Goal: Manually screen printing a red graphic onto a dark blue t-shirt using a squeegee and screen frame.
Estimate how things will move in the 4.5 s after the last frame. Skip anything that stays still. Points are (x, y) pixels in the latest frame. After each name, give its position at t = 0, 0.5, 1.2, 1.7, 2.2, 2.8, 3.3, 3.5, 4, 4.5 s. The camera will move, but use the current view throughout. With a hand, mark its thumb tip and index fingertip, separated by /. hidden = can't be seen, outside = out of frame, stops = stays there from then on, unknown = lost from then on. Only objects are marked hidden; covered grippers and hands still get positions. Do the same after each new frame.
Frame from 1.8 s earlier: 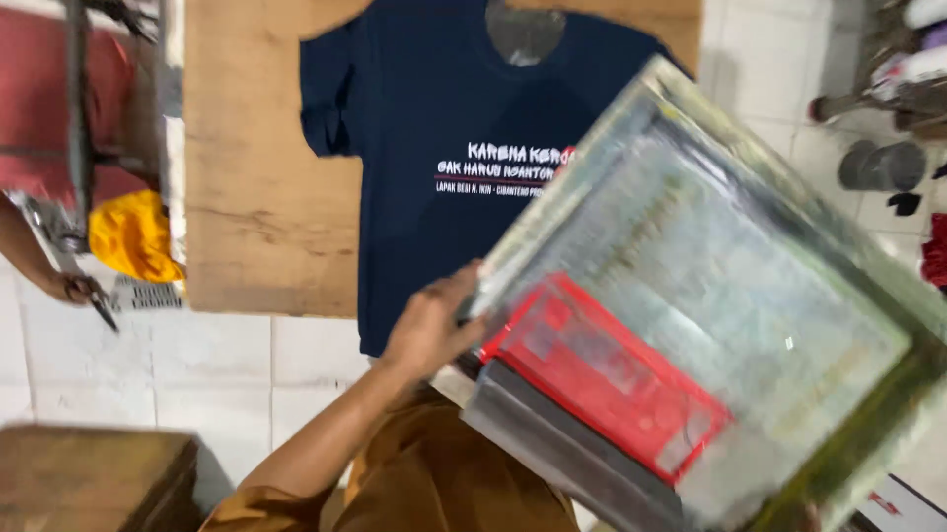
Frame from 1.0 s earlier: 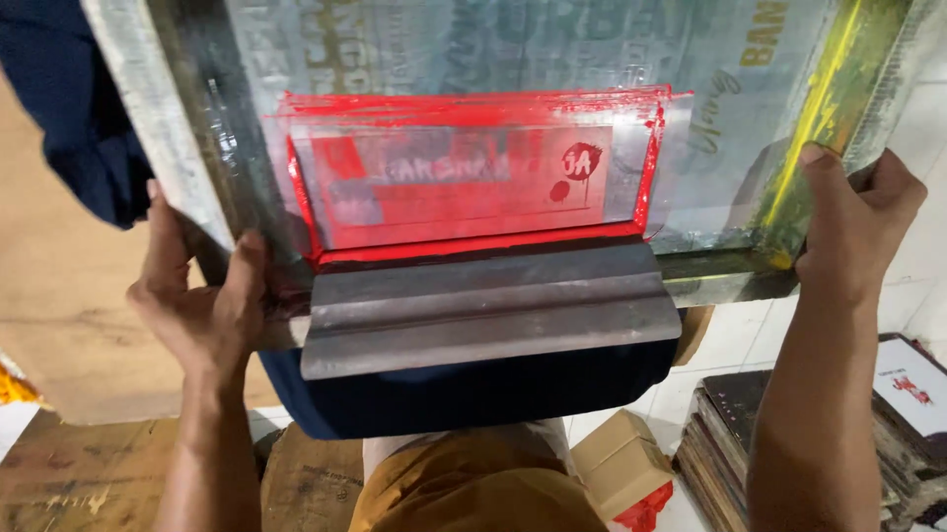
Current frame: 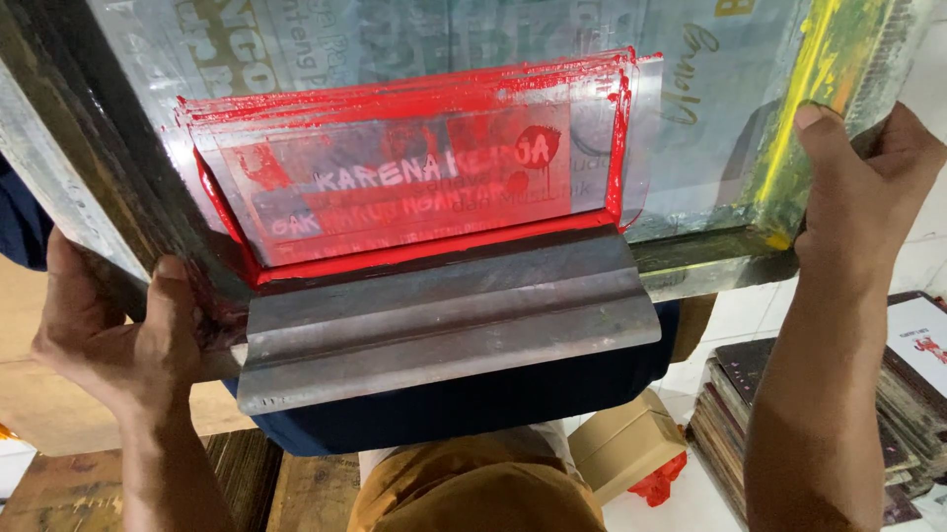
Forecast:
screen printing frame: (436, 81) (439, 82) (453, 102) (410, 109) (470, 90) (449, 94) (426, 73) (423, 71) (450, 48) (409, 74)
grey metal squeegee: (448, 319) (448, 319) (448, 319) (448, 319) (448, 319) (448, 319) (448, 319) (448, 319) (441, 269) (388, 228)
left hand: (158, 259)/(109, 203) (159, 262)/(119, 207) (176, 260)/(85, 208) (193, 257)/(80, 216) (196, 264)/(89, 222) (174, 270)/(84, 217) (154, 265)/(85, 210) (159, 262)/(95, 208) (174, 243)/(62, 193) (188, 243)/(80, 197)
right hand: (810, 112)/(852, 160) (811, 111)/(875, 166) unknown

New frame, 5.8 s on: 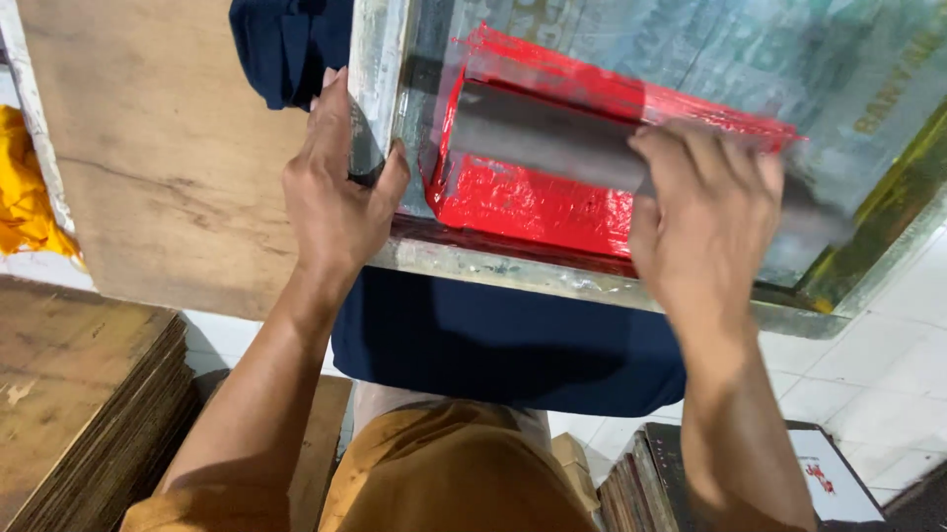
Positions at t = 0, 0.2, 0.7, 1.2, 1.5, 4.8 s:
screen printing frame: (651, 103) (651, 112) (653, 104) (654, 113) (727, 197) (757, 426)
grey metal squeegee: (636, 160) (612, 230) (579, 280) stops
left hand: (395, 145)/(338, 73) (398, 142)/(341, 74) (388, 146)/(337, 69) (380, 154)/(338, 76) (469, 245)/(440, 189) (535, 449)/(530, 401)
right hand: (654, 205)/(633, 141) (623, 259)/(602, 208) (723, 305)/(730, 252) (862, 227)/(866, 249) (839, 385)/(838, 389) outside

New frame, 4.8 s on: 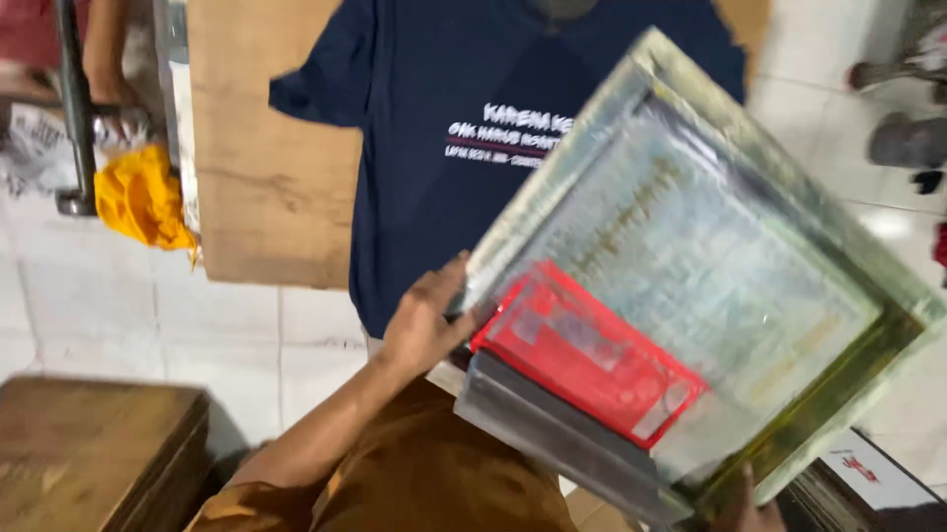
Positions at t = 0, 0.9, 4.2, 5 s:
screen printing frame: (681, 296) (546, 76) (540, 99) (538, 95)
left hand: (481, 309)/(466, 257) (385, 113)/(371, 76) (385, 118)/(349, 76) (374, 129)/(335, 86)
right hand: (747, 462)/(743, 475) (739, 164)/(778, 198) (736, 183)/(731, 195) (728, 189)/(732, 186)

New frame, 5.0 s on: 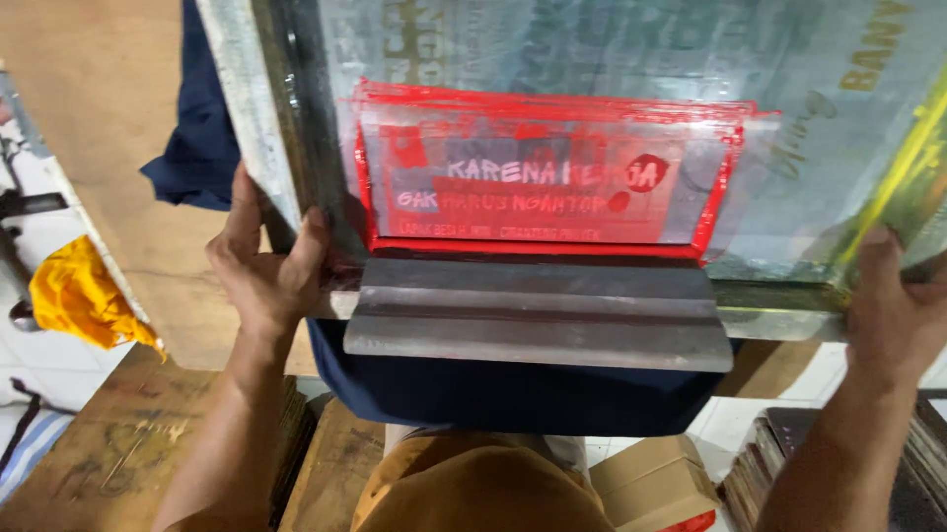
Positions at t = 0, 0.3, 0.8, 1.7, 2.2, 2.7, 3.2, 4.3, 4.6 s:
screen printing frame: (570, 111) (576, 108) (582, 78) (613, 59) (580, 78) (577, 64) (552, 82) (578, 107) (592, 99)
grey metal squeegee: (536, 312) (536, 312) (536, 312) (543, 298) (560, 275) (522, 239) (535, 251) (648, 401) (648, 401)
left hand: (316, 215)/(250, 154) (317, 213)/(245, 156) (315, 216)/(271, 163) (322, 207)/(257, 149) (330, 203)/(261, 146) (329, 202)/(257, 141) (316, 198)/(249, 142) stops
right hand: (879, 234)/(888, 222) (876, 235)/(855, 214) (882, 234)/(914, 274) (529, 337)/(520, 299) (559, 291)/(551, 255) (530, 261)/(516, 229) (553, 286)/(519, 232) (537, 392)/(558, 295) (918, 194)/outside

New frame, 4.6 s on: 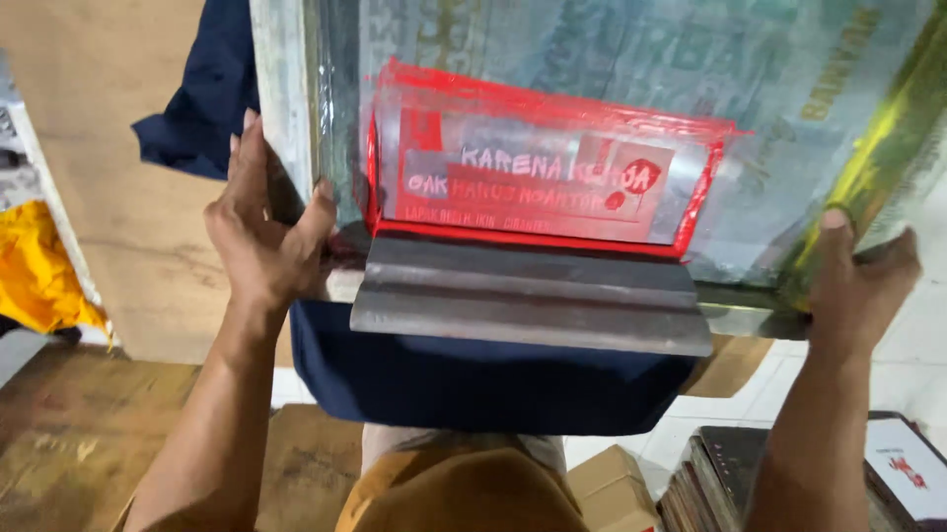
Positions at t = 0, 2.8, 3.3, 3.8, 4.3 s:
screen printing frame: (592, 111) outside outside (770, 329) (651, 40)
left hand: (322, 182)/(254, 113) outside outside (468, 381)/(453, 313) (349, 168)/(293, 116)

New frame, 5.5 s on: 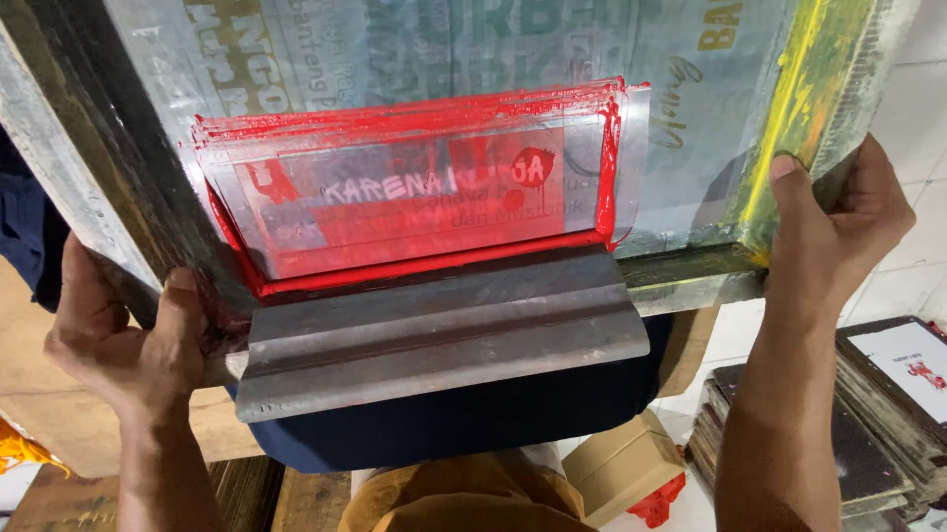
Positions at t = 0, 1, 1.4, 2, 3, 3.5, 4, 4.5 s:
screen printing frame: (444, 96) (456, 116) (471, 114) (454, 125) (458, 121) (452, 103) stops
left hand: (174, 274)/(125, 219) (200, 276)/(112, 228) (205, 274)/(104, 234) (203, 274)/(100, 233) (190, 279)/(111, 224) (184, 279)/(117, 221) (181, 279)/(129, 221) (177, 278)/(131, 224)

